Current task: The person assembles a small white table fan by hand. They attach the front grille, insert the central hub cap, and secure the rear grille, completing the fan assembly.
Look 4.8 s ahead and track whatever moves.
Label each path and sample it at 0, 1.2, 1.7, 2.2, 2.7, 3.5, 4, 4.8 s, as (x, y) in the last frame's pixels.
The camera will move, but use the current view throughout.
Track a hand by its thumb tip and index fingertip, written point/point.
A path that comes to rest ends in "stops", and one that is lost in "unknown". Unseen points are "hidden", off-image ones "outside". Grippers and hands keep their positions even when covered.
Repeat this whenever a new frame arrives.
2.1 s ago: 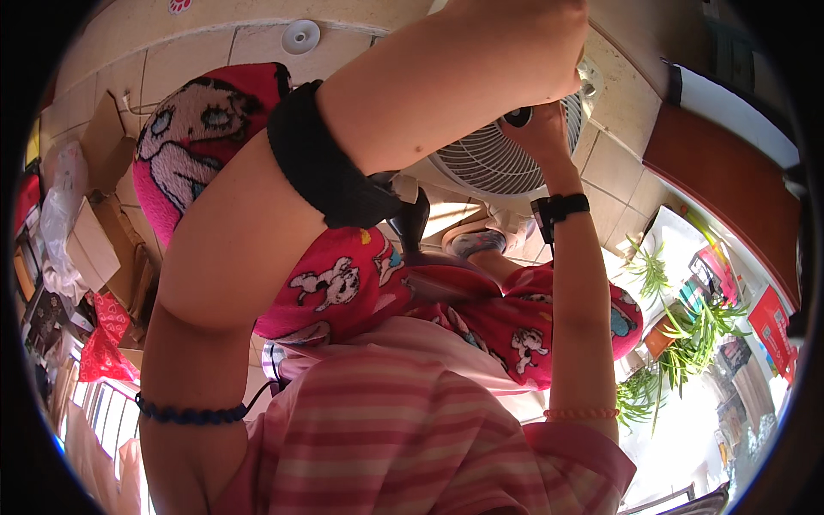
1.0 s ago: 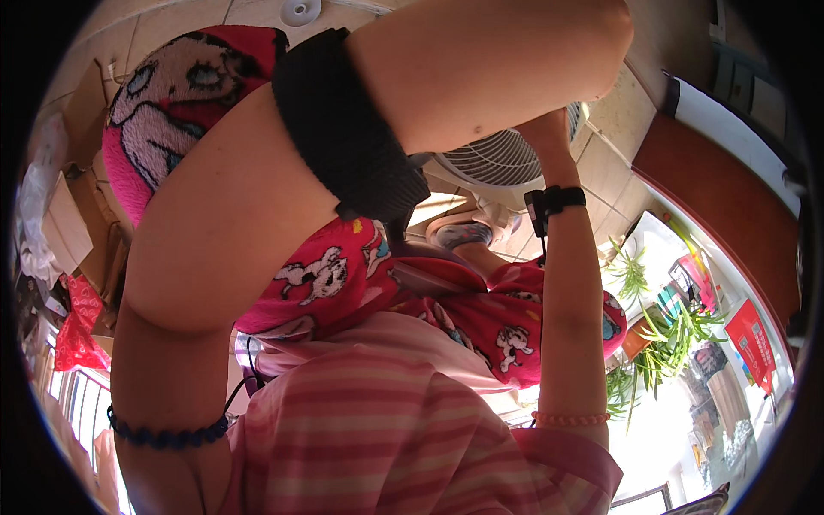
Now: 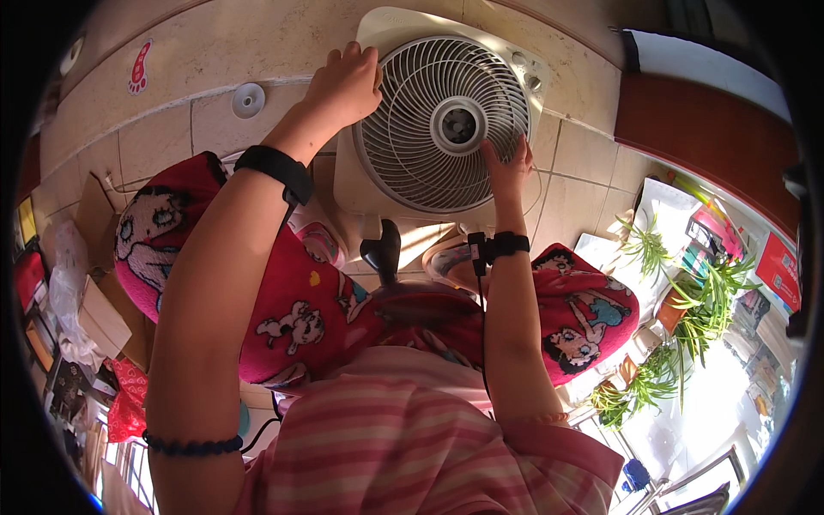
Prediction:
round white fan grille: (453, 125) (428, 121) (437, 116) (632, 148) (648, 161) (536, 146) (437, 114) (439, 118)
gold round hub cap: hidden hidden hidden outside (470, 12) (364, 81) hidden hidden
left hand: (373, 89)/(370, 57) (360, 100)/(335, 65) (375, 90)/(346, 61) unknown
right hand: (479, 146)/(524, 136) (466, 147)/(515, 151) (494, 139)/(521, 145) (743, 178)/(736, 160) (718, 230)/(718, 212) (648, 162)/(620, 146) (513, 142)/(497, 151) (502, 149)/(510, 159)

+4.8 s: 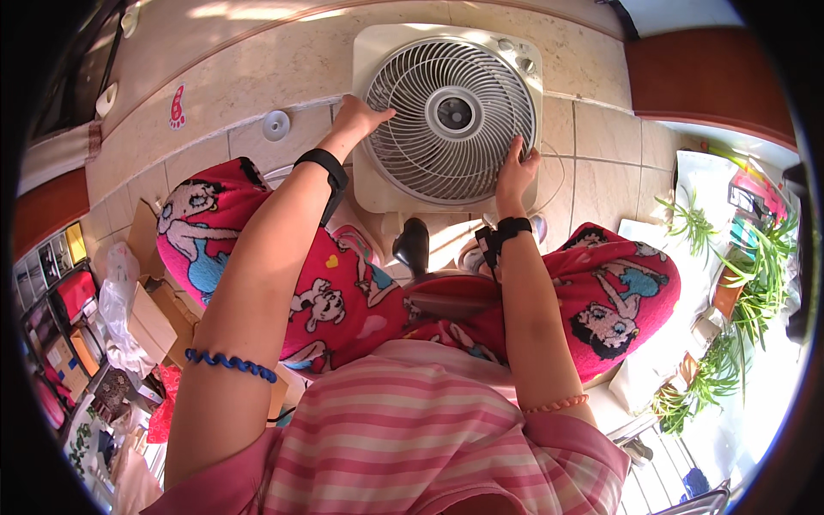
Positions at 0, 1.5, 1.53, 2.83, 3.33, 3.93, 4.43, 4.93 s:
gold round hub cap: hidden hidden hidden (454, 117) (456, 118) (514, 120) (475, 131) (459, 123)
left hand: (396, 112)/(348, 105) (399, 111)/(355, 99) (399, 111)/(355, 98) (432, 125)/(441, 113) (433, 133)/(439, 121) (430, 128)/(439, 114) (421, 121)/(437, 102) (423, 119)/(437, 102)
right hand: (518, 137)/(530, 148) (513, 147)/(529, 157) (513, 147)/(529, 157) (463, 121)/(477, 118) (466, 122)/(477, 124) (528, 130)/(528, 130) (490, 136)/(493, 133) (476, 127)/(476, 130)

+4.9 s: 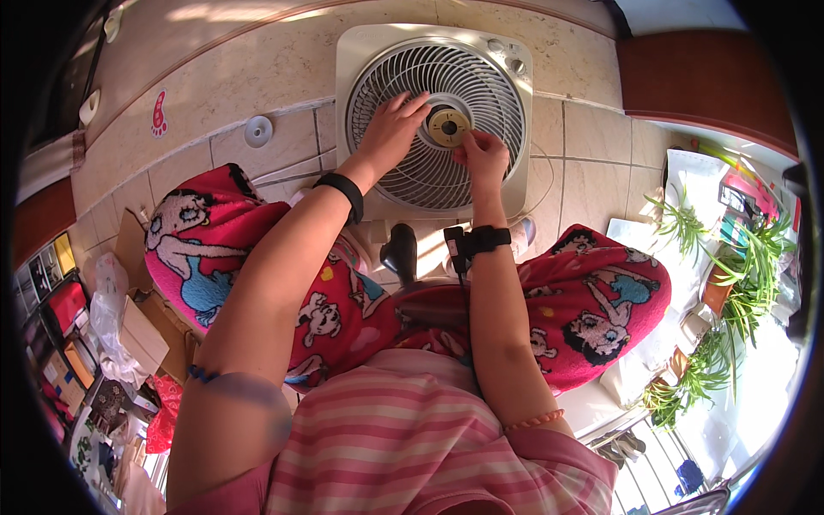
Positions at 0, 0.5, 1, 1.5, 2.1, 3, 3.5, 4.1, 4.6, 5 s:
round white fan grille: (438, 124) (438, 124) (436, 123) (431, 123) (432, 119) (452, 104) stops
gold round hub cap: (448, 127) (442, 124) (517, 132) hidden hidden (446, 113) (447, 108) (452, 105) (454, 103) (458, 100)
left hand: (411, 123)/(426, 106) (413, 126)/(423, 108) (436, 136)/(439, 105) (446, 140)/(446, 105) (436, 137)/(444, 101) (378, 126)/(380, 95) (369, 133)/(368, 104) (374, 130)/(370, 106) (344, 92)/(340, 89) (345, 107)/(344, 107)
right hand: (466, 131)/(465, 134) (459, 126)/(463, 134) (532, 145)/(532, 143) (499, 149)/(512, 164) (496, 150)/(514, 165) (459, 113)/(468, 111) (446, 118)/(457, 106) (438, 115)/(463, 93) (441, 112)/(467, 87) (449, 111)/(474, 88)

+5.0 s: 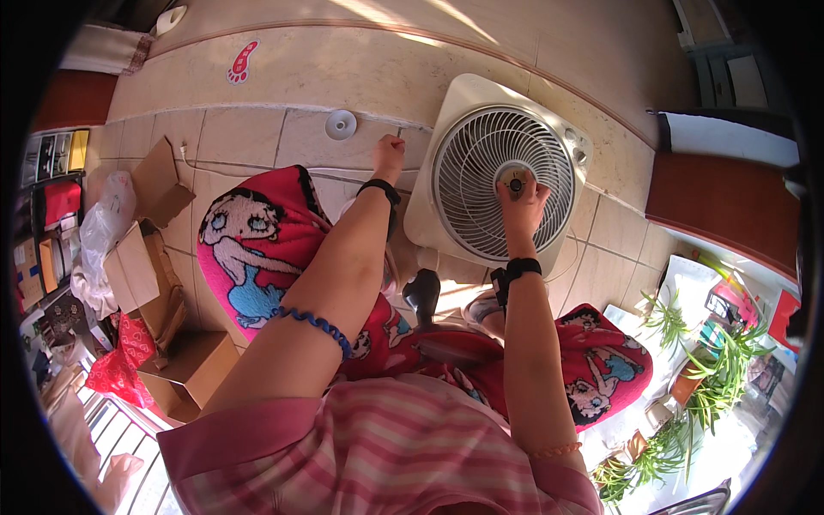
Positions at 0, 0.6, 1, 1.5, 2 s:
left hand: (403, 144)/(402, 144) (411, 132)/(415, 131) (405, 120)/(402, 117) (536, 133)/(522, 123) (521, 189)/(510, 179)
right hand: (499, 186)/(527, 172) (498, 187)/(529, 173) (517, 188)/(539, 176) (521, 256)/(519, 258) (502, 269)/(502, 271)

